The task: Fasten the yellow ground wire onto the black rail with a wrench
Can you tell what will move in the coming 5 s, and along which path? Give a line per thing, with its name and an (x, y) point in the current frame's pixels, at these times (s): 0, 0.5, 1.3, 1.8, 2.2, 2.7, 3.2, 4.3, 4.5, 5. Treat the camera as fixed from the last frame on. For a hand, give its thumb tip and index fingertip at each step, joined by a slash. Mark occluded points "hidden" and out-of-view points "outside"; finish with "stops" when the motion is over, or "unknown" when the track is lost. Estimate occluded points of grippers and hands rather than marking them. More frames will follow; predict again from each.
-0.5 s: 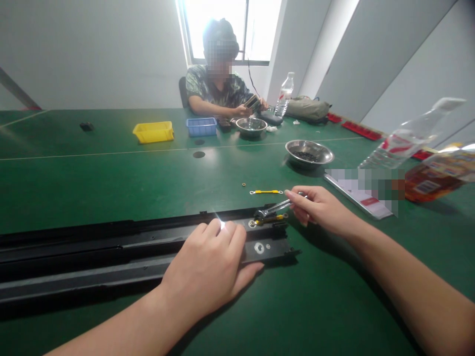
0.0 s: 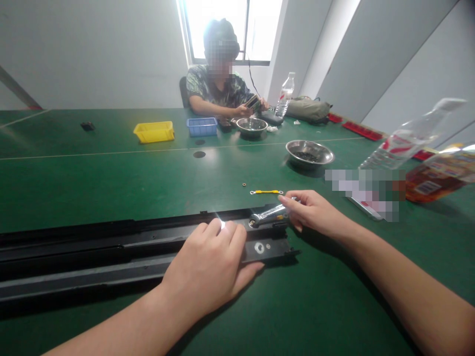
silver wrench: (272, 212) (271, 214) (273, 221) (280, 205) (271, 213) (272, 221) (278, 216) (272, 218) (272, 221) (275, 221)
right hand: (278, 200)/(289, 214) (277, 204)/(291, 217) (284, 224)/(307, 234) (288, 188)/(301, 207) (276, 200)/(291, 216) (285, 226)/(306, 238) (283, 212)/(302, 223) (277, 212)/(297, 226) (280, 224)/(303, 233) (283, 223)/(308, 233)

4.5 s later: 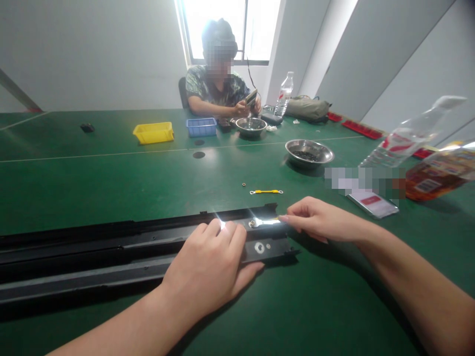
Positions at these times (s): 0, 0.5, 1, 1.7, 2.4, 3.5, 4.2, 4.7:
silver wrench: (271, 221) (274, 221) (276, 209) (271, 216) (272, 221) (270, 215) (273, 220) (280, 211)
right hand: (279, 223)/(302, 233) (282, 223)/(307, 232) (284, 198)/(301, 214) (277, 211)/(297, 224) (285, 223)/(306, 236) (276, 208)/(292, 219) (284, 225)/(308, 235) (283, 198)/(302, 213)

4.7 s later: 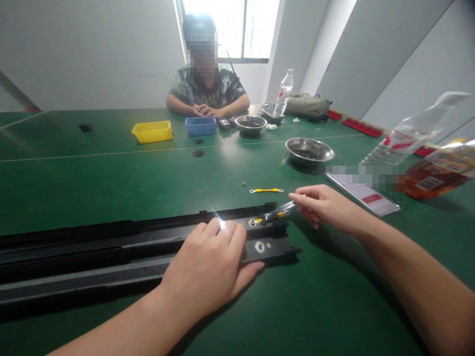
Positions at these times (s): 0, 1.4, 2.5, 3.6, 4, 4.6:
silver wrench: (281, 210) (272, 210) (273, 221) (273, 209) stops
right hand: (284, 197)/(304, 211) (280, 195)/(292, 211) (287, 224)/(307, 236) (280, 197)/(294, 211) (281, 196)/(295, 212) (277, 196)/(290, 213)

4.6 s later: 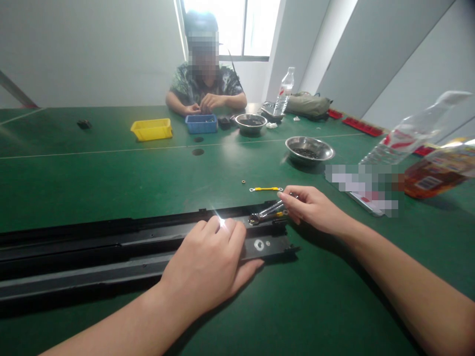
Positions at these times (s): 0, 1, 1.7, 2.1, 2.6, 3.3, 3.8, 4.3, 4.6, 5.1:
silver wrench: (271, 209) (271, 209) (270, 218) (272, 219) (277, 207) (270, 216) (272, 218) (278, 206) (272, 209) (270, 218)
right hand: (277, 194)/(290, 211) (276, 195)/(290, 209) (283, 222)/(305, 233) (284, 222)/(305, 233) (282, 195)/(300, 210) (278, 215)/(299, 226) (285, 222)/(306, 234) (284, 193)/(301, 209) (279, 196)/(295, 212) (279, 219)/(301, 230)

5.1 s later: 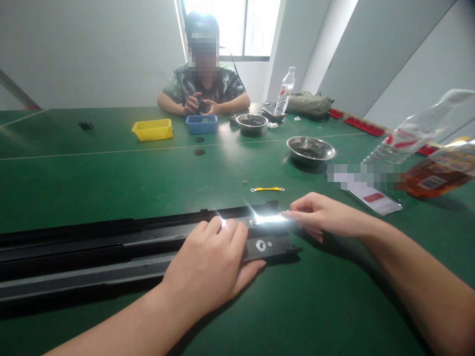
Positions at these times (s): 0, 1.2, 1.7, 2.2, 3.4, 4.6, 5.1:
silver wrench: (272, 219) (276, 208) (272, 211) (273, 219) (274, 209) (272, 220) (275, 219)
right hand: (282, 220)/(304, 230) (283, 195)/(301, 212) (278, 199)/(296, 214) (285, 223)/(308, 235) (281, 193)/(296, 210) (284, 221)/(307, 236) (287, 223)/(311, 236)

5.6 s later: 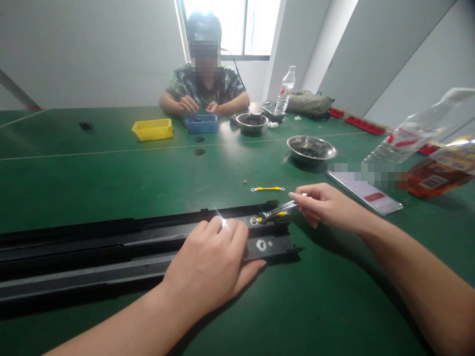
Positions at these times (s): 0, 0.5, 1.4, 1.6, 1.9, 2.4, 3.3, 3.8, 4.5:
silver wrench: (282, 208) (274, 209) (277, 218) (278, 217) (281, 209) (275, 209) (276, 208) (273, 210) (273, 218)
right hand: (285, 198)/(304, 213) (280, 195)/(296, 211) (289, 223)/(309, 236) (287, 219)/(310, 232) (286, 201)/(307, 214) (282, 196)/(298, 214) (280, 197)/(298, 210) (280, 196)/(295, 211) (284, 220)/(307, 233)

